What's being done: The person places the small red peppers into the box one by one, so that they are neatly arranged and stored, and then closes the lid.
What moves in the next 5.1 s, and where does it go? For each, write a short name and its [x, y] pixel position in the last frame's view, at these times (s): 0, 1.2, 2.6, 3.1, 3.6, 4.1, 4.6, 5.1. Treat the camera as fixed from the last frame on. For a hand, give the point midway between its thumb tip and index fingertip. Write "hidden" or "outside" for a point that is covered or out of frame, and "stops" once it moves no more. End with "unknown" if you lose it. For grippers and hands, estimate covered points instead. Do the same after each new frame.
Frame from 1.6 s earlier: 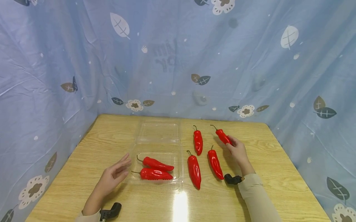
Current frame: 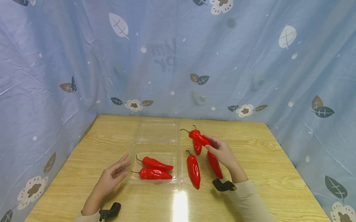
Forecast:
small red pepper: [201, 139] [166, 149] [159, 155] [160, 157] stops
right hand: [205, 141] [170, 150] [160, 155] [160, 156] [160, 155] [159, 152] [164, 151] [183, 149]

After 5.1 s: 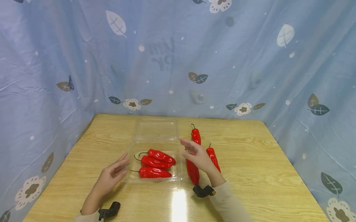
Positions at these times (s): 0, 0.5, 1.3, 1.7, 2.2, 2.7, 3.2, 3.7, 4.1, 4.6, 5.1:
right hand: [182, 147] [203, 149] [214, 154] [214, 156] [214, 157] [214, 158] stops

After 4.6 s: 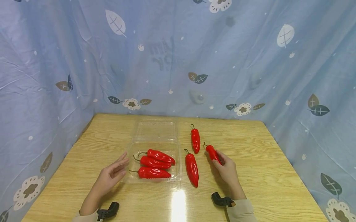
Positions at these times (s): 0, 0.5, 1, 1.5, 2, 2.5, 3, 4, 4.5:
slender red pepper: [215, 157] [214, 156] [213, 155] [209, 154] [202, 154] [195, 153] [190, 152] [178, 152] [171, 154]
right hand: [216, 156] [216, 156] [214, 155] [210, 155] [204, 155] [198, 155] [193, 153] [180, 153] [173, 155]

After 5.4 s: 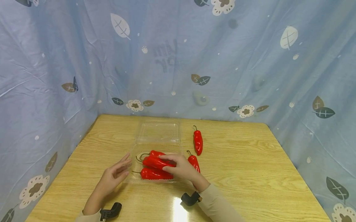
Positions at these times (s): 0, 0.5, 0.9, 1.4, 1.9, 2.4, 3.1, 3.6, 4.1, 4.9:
slender red pepper: [159, 163] [157, 166] [157, 167] [157, 168] [160, 170] [160, 173] stops
right hand: [160, 164] [157, 169] [156, 170] [156, 172] [156, 172] [156, 172] [158, 163] [170, 157] [186, 155] [197, 161]

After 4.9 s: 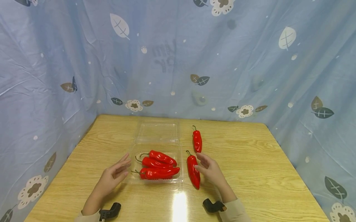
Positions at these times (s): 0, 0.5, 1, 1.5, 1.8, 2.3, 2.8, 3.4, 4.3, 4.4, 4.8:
plump red pepper: [194, 171] [194, 171] [194, 171] [194, 170] [195, 169] [196, 168] [197, 165] [198, 163] [191, 156] [189, 155] [180, 151]
right hand: [196, 161] [195, 164] [193, 165] [193, 166] [194, 165] [195, 164] [196, 162] [199, 159] [192, 152] [190, 151] [180, 148]

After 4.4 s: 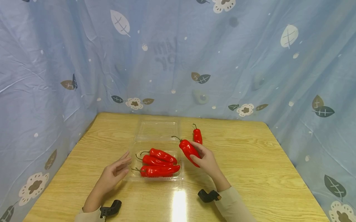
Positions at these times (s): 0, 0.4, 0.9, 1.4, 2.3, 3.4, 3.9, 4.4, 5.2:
plump red pepper: [191, 153] [181, 149] [170, 152] [164, 155] [160, 159] [162, 158] stops
right hand: [190, 150] [181, 147] [168, 150] [161, 154] [157, 158] [156, 157] [156, 158] [156, 156] [162, 150]

